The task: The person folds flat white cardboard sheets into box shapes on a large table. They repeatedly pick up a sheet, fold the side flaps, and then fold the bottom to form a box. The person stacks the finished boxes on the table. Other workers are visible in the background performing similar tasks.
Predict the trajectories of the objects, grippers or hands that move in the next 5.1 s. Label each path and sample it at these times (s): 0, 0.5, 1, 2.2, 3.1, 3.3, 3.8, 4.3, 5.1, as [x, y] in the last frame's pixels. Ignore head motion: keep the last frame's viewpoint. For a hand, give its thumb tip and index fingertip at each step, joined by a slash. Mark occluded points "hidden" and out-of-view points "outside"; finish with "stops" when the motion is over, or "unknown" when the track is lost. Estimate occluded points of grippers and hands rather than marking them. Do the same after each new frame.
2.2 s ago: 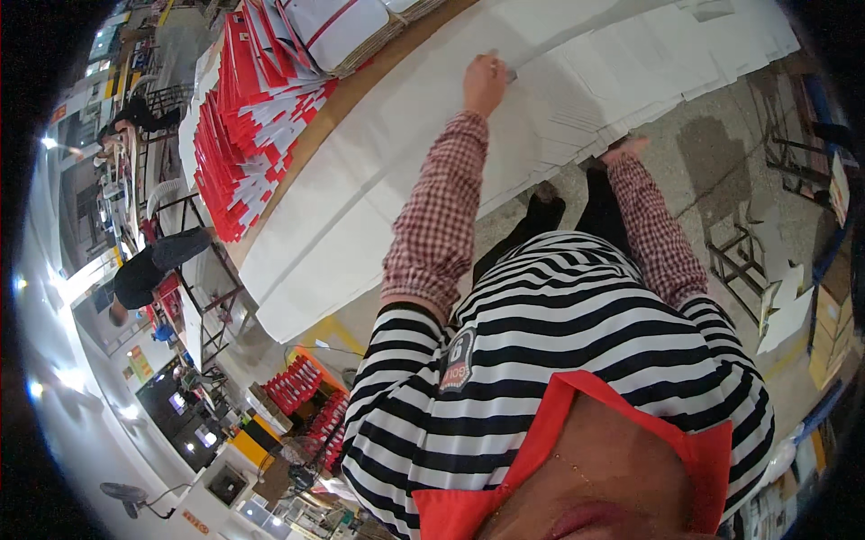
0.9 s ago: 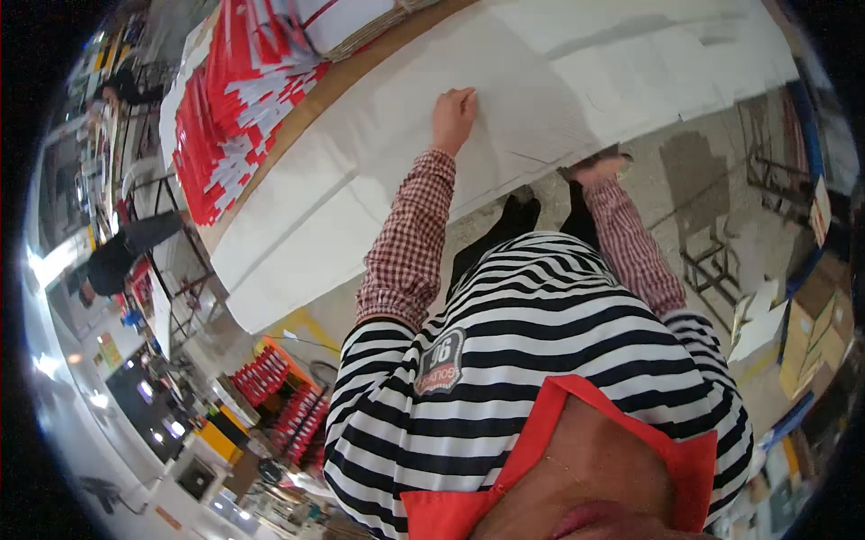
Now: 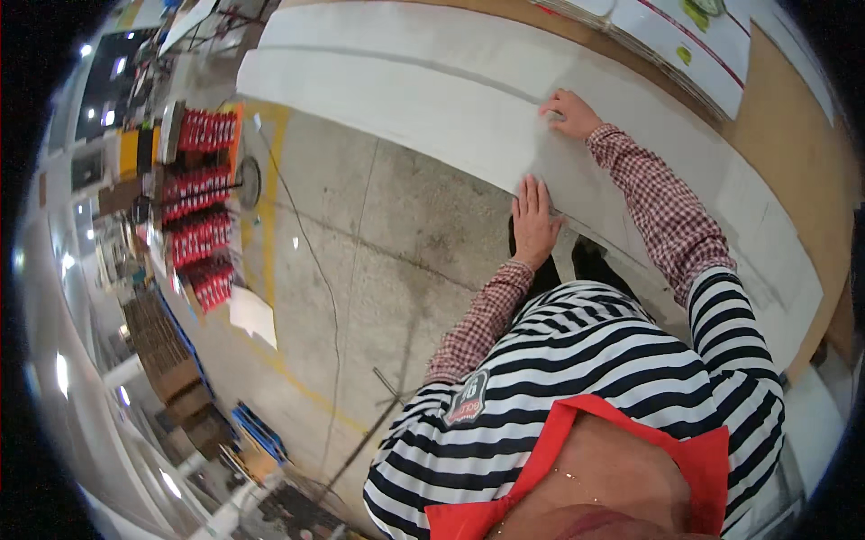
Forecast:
bunch of flat white cardboard sheets: [581, 182] [593, 211] [597, 231] [604, 237] [608, 247] [614, 253] [609, 227] [609, 243] [612, 244]
left hand: [560, 217]/[541, 182] [564, 228]/[537, 197] [561, 241]/[537, 214] [560, 245]/[536, 220] [559, 253]/[537, 227] [567, 267]/[544, 237] [563, 246]/[547, 221] [564, 245]/[544, 218] [562, 261]/[536, 230]
right hand: [552, 122]/[544, 112] [564, 138]/[574, 136] [570, 167]/[576, 157] [577, 172]/[594, 168] [597, 192]/[613, 176] [604, 190]/[625, 191] [597, 158]/[619, 160] [582, 177]/[607, 175] [595, 185]/[595, 176]

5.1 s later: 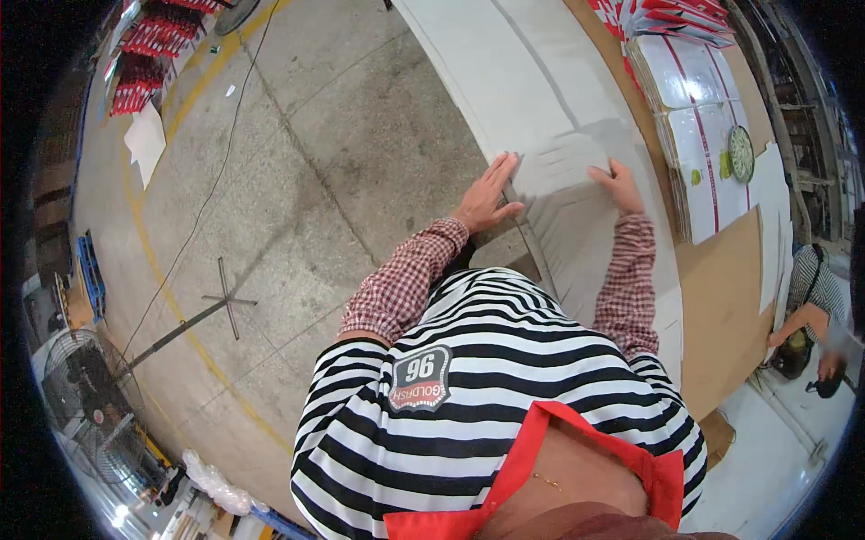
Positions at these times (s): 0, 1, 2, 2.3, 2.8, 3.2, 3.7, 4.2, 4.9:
bunch of flat white cardboard sheets: [574, 223] [598, 173] [589, 173] [606, 174] [596, 187] [602, 189] [588, 194] [584, 191] [583, 223]
left hand: [523, 206]/[517, 163] [578, 132]/[595, 107] [574, 103]/[563, 115] [599, 134]/[613, 107] [587, 147]/[607, 119] [585, 147]/[606, 122] [580, 145]/[604, 119] [577, 146]/[603, 122] [559, 179]/[581, 150]
right hand: [591, 168]/[592, 164] [629, 140]/[633, 165] [658, 159]/[659, 157] [645, 143]/[651, 144] [638, 172]/[635, 191] [649, 177]/[647, 199] [630, 176]/[631, 191] [630, 177]/[632, 190] [626, 200]/[628, 211]

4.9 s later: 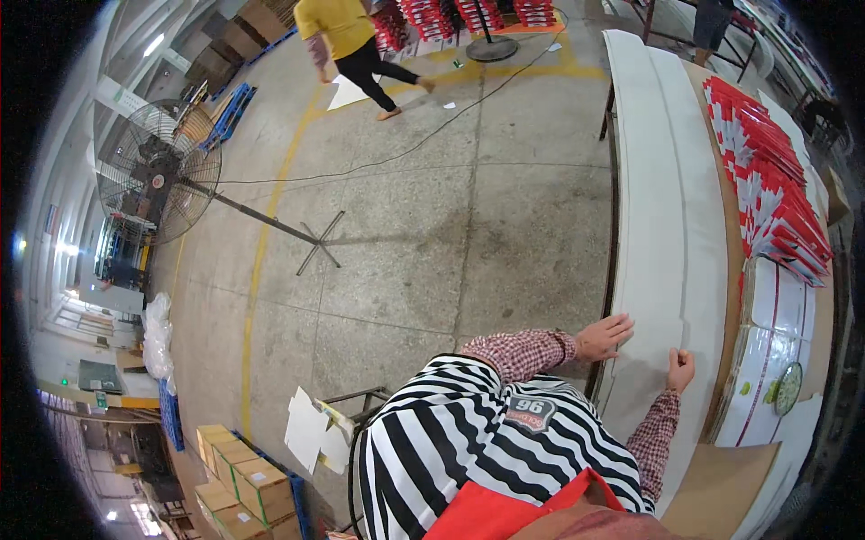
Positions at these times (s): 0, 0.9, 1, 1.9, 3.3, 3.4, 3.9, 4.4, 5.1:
bunch of flat white cardboard sheets: [638, 385] [646, 359] [645, 364] [642, 365] [644, 364] [643, 365] [642, 373] [641, 366] [651, 393]
left hand: [615, 357]/[631, 328] [634, 328]/[649, 302] [633, 329]/[649, 303] [632, 332]/[649, 309] [635, 329]/[653, 301] [634, 330]/[651, 301] [633, 337]/[650, 311] [633, 336]/[651, 311] [673, 313]/[666, 321]
right hand: [675, 349]/[678, 356] [686, 322]/[686, 331] [688, 325]/[688, 334] [685, 327]/[681, 341] [684, 325]/[682, 336] [681, 327]/[679, 338] [689, 342]/[682, 343] [682, 333]/[677, 342] [703, 337]/[700, 339]

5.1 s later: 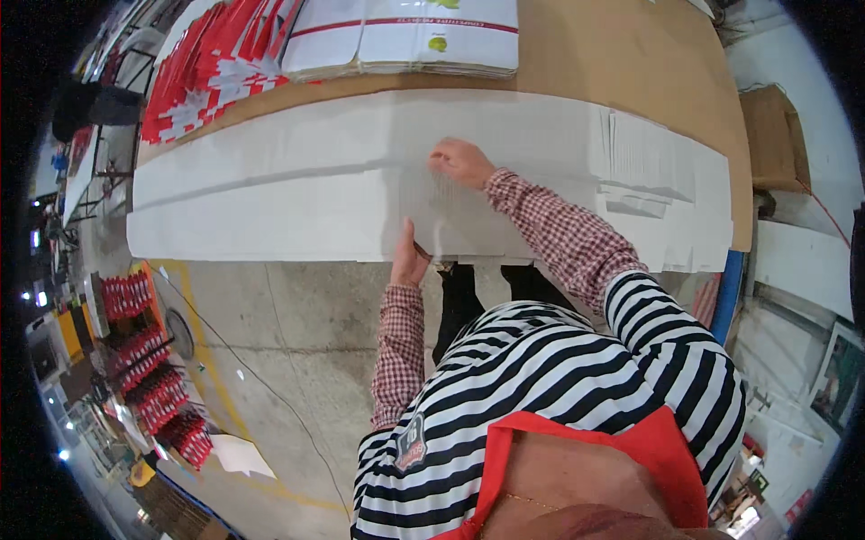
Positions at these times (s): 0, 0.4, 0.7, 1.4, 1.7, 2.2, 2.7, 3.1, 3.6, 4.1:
bunch of flat white cardboard sheets: [507, 223] [526, 216] [530, 214] [561, 221] [583, 228] [575, 237] [575, 224] stops
left hand: [406, 218]/[421, 209] [395, 229]/[414, 214] [395, 224]/[413, 212] [445, 278]/[462, 240] [534, 253]/[523, 245] [540, 252]/[512, 245] [530, 243]/[500, 233] [506, 241]/[489, 236] [513, 237]/[499, 235] [511, 245]/[485, 241]
right hand: [433, 164]/[437, 160] [603, 121]/[603, 122] [592, 127]/[595, 115] [677, 226]/[685, 209] [682, 230]/[689, 208] [691, 241]/[696, 224] [689, 227]/[692, 208] [693, 229]/[696, 210] stops

